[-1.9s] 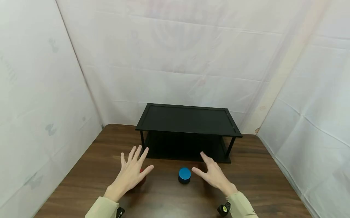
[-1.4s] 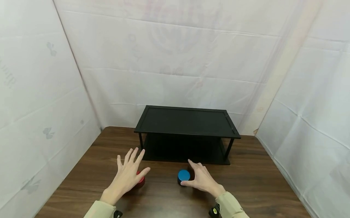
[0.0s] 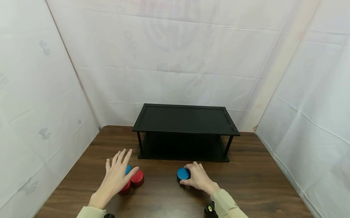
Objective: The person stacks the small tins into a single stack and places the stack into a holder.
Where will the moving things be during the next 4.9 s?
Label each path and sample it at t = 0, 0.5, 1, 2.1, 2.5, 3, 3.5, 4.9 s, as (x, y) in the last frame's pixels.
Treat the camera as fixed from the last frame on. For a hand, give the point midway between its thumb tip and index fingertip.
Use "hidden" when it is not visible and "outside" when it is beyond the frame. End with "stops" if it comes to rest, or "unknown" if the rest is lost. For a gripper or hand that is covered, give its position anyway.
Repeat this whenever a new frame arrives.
red round tin: (125, 188) (125, 188) (125, 188) (125, 185) (124, 185) (125, 185) (125, 183) (132, 167)
left hand: (130, 159) (124, 172) (121, 181) (120, 187) (120, 186) (120, 187) (121, 184) (129, 167)

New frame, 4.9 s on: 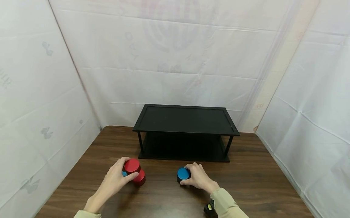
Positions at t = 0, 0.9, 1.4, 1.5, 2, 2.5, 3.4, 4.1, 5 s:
red round tin: (132, 167) (141, 162) (150, 161) (152, 161) (159, 161) (166, 162) (176, 163) (181, 167) (183, 169)
left hand: (129, 167) (138, 163) (147, 162) (149, 162) (156, 161) (163, 162) (174, 164) (178, 168) (180, 169)

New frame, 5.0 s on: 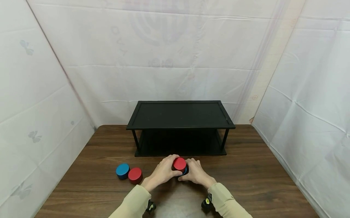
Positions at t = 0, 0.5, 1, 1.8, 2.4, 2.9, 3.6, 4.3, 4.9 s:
left hand: (177, 166) (177, 166) (178, 166) (178, 166) (177, 167) (177, 166) (165, 164) (135, 157) (113, 163)

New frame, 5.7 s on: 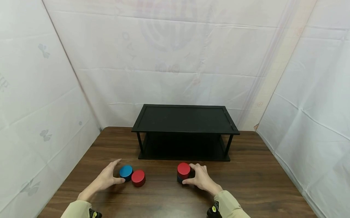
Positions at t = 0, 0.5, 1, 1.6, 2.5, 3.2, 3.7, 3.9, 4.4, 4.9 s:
blue round tin: (126, 173) (126, 173) (126, 173) (126, 173) (126, 167) (130, 162) (135, 160) (138, 160) (145, 158) (147, 157)
left hand: (118, 171) (120, 172) (123, 173) (123, 173) (122, 167) (126, 163) (131, 160) (134, 159) (141, 157) (144, 157)

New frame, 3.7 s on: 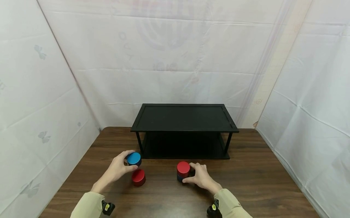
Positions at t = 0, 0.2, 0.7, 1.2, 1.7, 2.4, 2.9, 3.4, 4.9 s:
blue round tin: (134, 160) (137, 159) (144, 157) (146, 157) (152, 156) (161, 155) (167, 155) (172, 156) (183, 162)
left hand: (131, 160) (133, 159) (141, 157) (144, 157) (149, 156) (159, 155) (165, 155) (170, 156) (181, 162)

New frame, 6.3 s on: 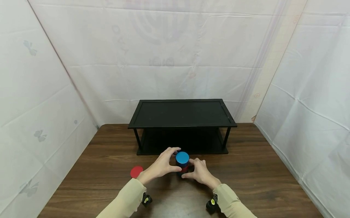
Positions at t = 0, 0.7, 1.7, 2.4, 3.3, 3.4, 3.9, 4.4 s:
left hand: (177, 159) (158, 157) (137, 163) (134, 171) (135, 175) stops

